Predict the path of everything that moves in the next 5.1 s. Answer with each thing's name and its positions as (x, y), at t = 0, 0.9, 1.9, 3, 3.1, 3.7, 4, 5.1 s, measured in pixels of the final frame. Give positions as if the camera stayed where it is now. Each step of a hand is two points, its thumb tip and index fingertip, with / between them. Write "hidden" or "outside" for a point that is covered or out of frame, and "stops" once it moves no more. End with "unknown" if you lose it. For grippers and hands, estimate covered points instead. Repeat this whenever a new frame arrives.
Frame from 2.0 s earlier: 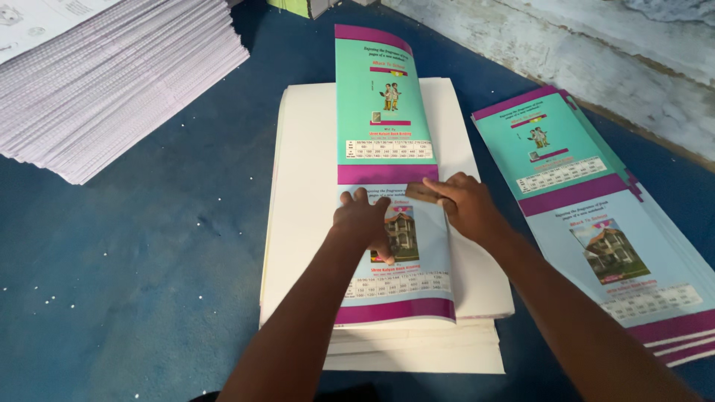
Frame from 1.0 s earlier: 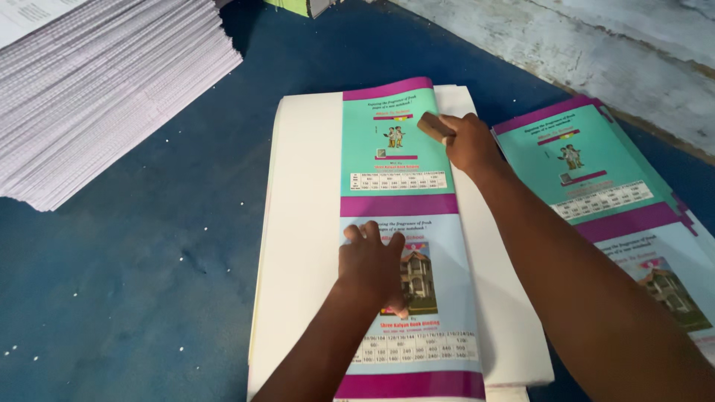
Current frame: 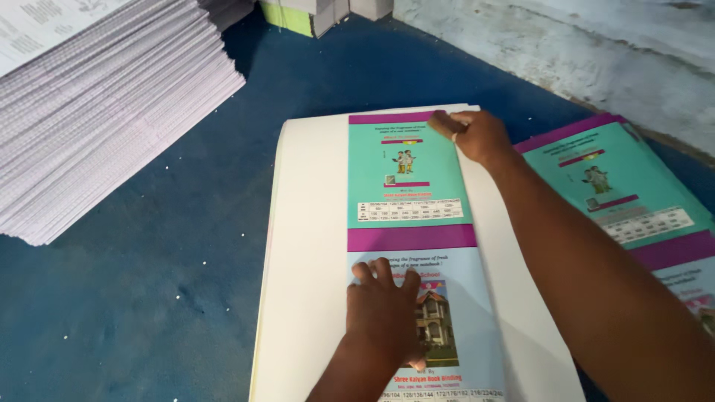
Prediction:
brown wooden block: (446, 125) (452, 206) (467, 288) (483, 328) (485, 342) (498, 393) (558, 325) outside
green, blue and purple cover sheet with white back: (411, 239) (414, 244) (415, 247) (408, 234) (408, 233) (405, 232) (407, 229) (544, 256)
left hand: (415, 370)/(407, 274) (407, 347)/(404, 261) (408, 336)/(403, 250) (404, 320)/(399, 237) (404, 320)/(399, 237) (403, 316)/(392, 238) (401, 316)/(391, 240) (504, 323)/(479, 242)
right hand: (453, 135)/(453, 115) (455, 210)/(448, 186) (473, 277)/(455, 253) (486, 316)/(464, 289) (489, 328)/(467, 301) (503, 375)/(479, 344) (544, 309)/(542, 277) (581, 293)/(590, 276)

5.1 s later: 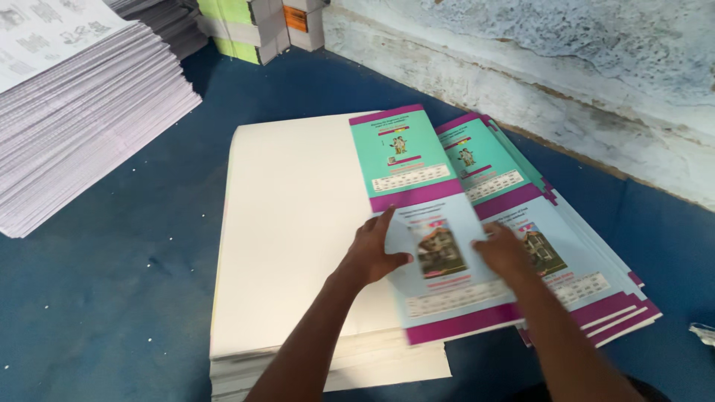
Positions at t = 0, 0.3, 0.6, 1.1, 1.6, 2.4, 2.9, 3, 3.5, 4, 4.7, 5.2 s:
brown wooden block: (452, 301) (456, 315) (456, 315) (456, 315) (456, 315) (456, 315) (456, 315) (456, 315) (456, 315) (456, 315) hidden hidden
green, blue and purple cover sheet with white back: (418, 199) (474, 189) (505, 204) (499, 211) stops
green, blue and purple cover sheet with white back: (315, 218) (315, 218) (315, 218) (315, 218) (324, 216) (329, 214) (337, 217) (341, 214) (356, 217) (371, 217) (323, 183) (314, 182)
left hand: (410, 262)/(390, 207) (374, 257)/(356, 215) (334, 256)/(320, 222) (277, 279)/(257, 251) (269, 284)/(214, 259) (235, 270)/(209, 266) (246, 285)/(235, 268) (256, 286)/(245, 268) (283, 283)/(271, 264) (291, 280)/(305, 253) (304, 235)/(302, 251) (298, 237)/(303, 244)
right hand: (476, 247)/(483, 235) (541, 225)/(544, 203) (578, 240)/(590, 221) (524, 229)/(541, 214) (421, 250)/(437, 260) (427, 236)/(423, 229) (440, 240)/(445, 211) (446, 237)/(449, 205) (439, 234)/(443, 201) (386, 244)/(386, 210) (316, 276)/(312, 246) (333, 212)/(338, 179)

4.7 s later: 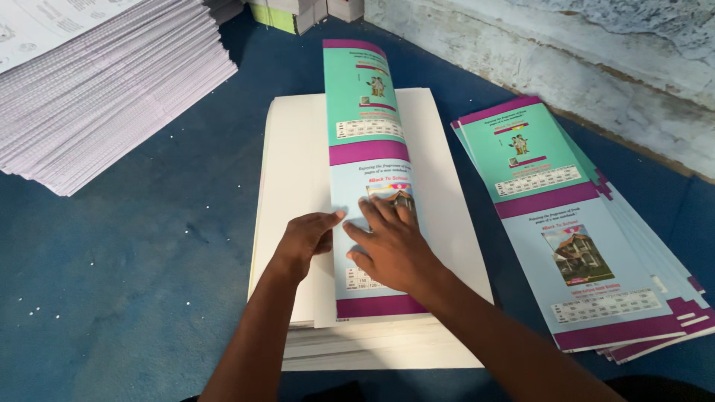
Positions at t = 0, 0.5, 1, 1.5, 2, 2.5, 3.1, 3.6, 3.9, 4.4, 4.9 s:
green, blue and purple cover sheet with white back: (370, 160) (360, 159) (363, 169) (362, 174) (362, 175) (364, 176) stops
left hand: (339, 213)/(335, 229) (332, 215)/(335, 222) (333, 226)/(304, 215) (332, 234)/(309, 224) (330, 234)/(310, 221) (328, 234)/(311, 215) (326, 225)/(329, 211) (361, 238)/(345, 207) (363, 239)/(361, 200) (366, 244)/(358, 202) (365, 245)/(356, 199)
right hand: (350, 256)/(349, 225) (370, 192)/(378, 158) (366, 205)/(377, 169) (362, 213)/(371, 174) (360, 214)/(369, 175) (361, 216)/(371, 176) (360, 219)/(370, 181) (374, 203)/(387, 169) (374, 205)/(391, 173) (377, 205)/(389, 175) (467, 204)/(465, 198)

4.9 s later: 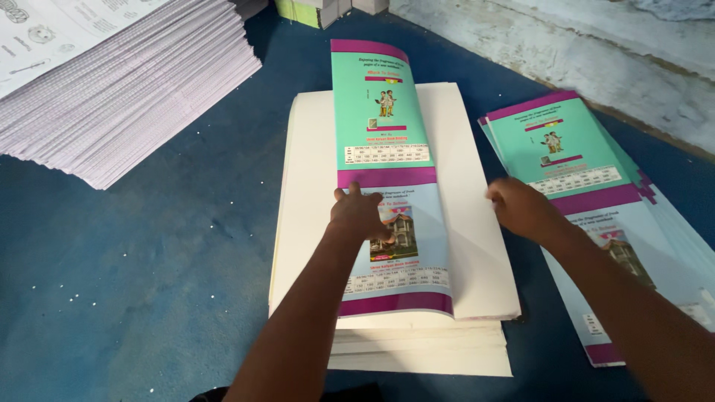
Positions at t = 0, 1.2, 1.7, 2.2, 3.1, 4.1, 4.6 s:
brown wooden block: hidden (521, 232) (441, 226) (429, 200) (423, 113) (418, 105) (421, 146)
right hand: (494, 205)/(491, 199) (523, 238)/(527, 223) (461, 229)/(442, 204) (447, 206)/(431, 187) (432, 124)/(431, 107) (425, 115)/(425, 99) (432, 156)/(426, 138)

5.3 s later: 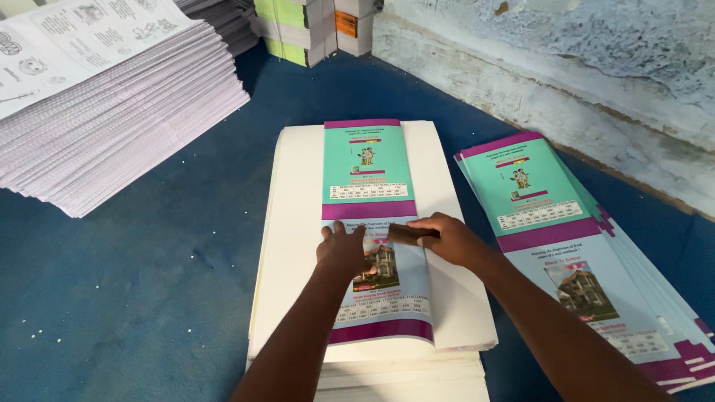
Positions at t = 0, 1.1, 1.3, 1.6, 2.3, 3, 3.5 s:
brown wooden block: (410, 234) (416, 262) (420, 276) (426, 297) (453, 281) (496, 318) hidden
green, blue and purple cover sheet with white back: (370, 211) (366, 198) (366, 199) (366, 199) (364, 199) (365, 200) (407, 204)
left hand: (372, 274)/(360, 226) (370, 258)/(359, 212) (369, 259)/(358, 212) (369, 258)/(358, 212) (366, 255)/(356, 213) (367, 255)/(352, 216) (409, 255)/(392, 220)
right hand: (419, 242)/(408, 224) (429, 269)/(412, 252) (434, 283)/(416, 266) (439, 302)/(420, 285) (456, 288)/(448, 266) (493, 274)/(491, 272) (465, 264)/(469, 268)

